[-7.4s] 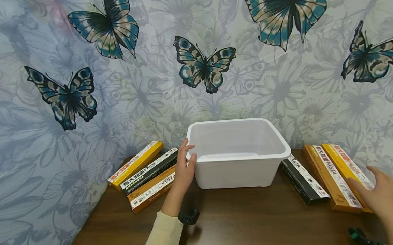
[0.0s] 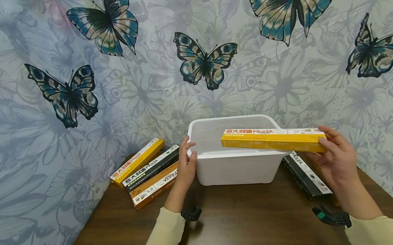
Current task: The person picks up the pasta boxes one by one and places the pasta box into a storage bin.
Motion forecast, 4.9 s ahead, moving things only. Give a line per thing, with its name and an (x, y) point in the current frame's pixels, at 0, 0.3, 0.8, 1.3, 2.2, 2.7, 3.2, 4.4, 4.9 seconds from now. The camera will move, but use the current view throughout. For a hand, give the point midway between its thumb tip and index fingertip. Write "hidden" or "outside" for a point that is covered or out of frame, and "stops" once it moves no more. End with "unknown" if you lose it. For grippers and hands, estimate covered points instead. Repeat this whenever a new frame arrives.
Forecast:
yellow pasta box: (273, 140) (269, 140) (266, 139) (261, 143) hidden hidden hidden hidden hidden
right hand: (321, 134) (314, 132) (307, 128) (293, 129) (274, 139) (276, 138) (282, 135) (313, 149) (332, 157)

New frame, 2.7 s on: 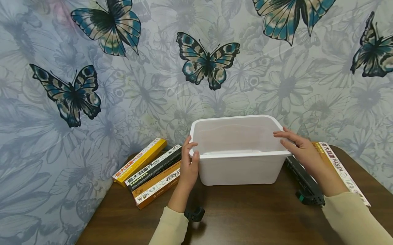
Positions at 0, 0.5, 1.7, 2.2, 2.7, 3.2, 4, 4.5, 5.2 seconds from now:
orange-brown pasta box: (341, 172) (341, 172) (341, 172) (341, 172) (341, 172) (341, 172) (333, 171) (333, 171) (338, 167)
right hand: (279, 138) (285, 136) (316, 150) (336, 158) (346, 165) (352, 173) (350, 183) (349, 186) (362, 188)

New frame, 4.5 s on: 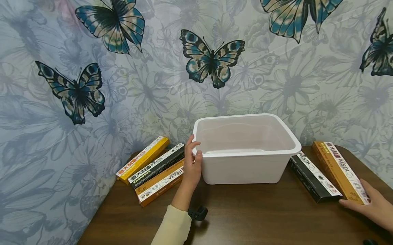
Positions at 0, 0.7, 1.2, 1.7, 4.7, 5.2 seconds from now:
orange-brown pasta box: (341, 172) (346, 168) (349, 169) (352, 167) hidden hidden
right hand: (355, 187) (369, 189) (377, 194) (387, 188) unknown

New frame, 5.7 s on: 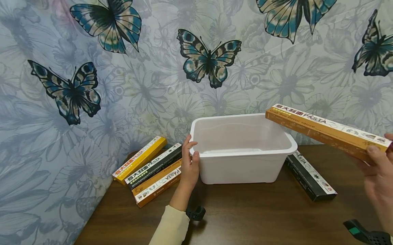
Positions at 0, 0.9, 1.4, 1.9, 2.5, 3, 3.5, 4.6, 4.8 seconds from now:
orange-brown pasta box: (325, 131) (299, 132) (288, 132) (278, 133) (268, 138) (262, 140) (254, 141) (232, 149) (232, 149)
right hand: (372, 139) (345, 136) (331, 131) (316, 128) (298, 127) (287, 131) (280, 128) (272, 126) (273, 126)

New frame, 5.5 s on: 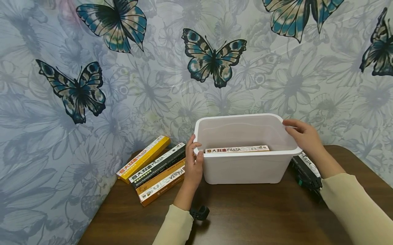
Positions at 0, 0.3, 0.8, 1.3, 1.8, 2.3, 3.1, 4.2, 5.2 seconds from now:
black pasta box: (308, 167) (308, 167) (308, 167) (308, 167) (308, 167) (308, 167) (319, 176) (325, 173) (328, 172)
right hand: (286, 124) (290, 126) (300, 133) (304, 144) (312, 158) (321, 172) (324, 183) (337, 182) (348, 179)

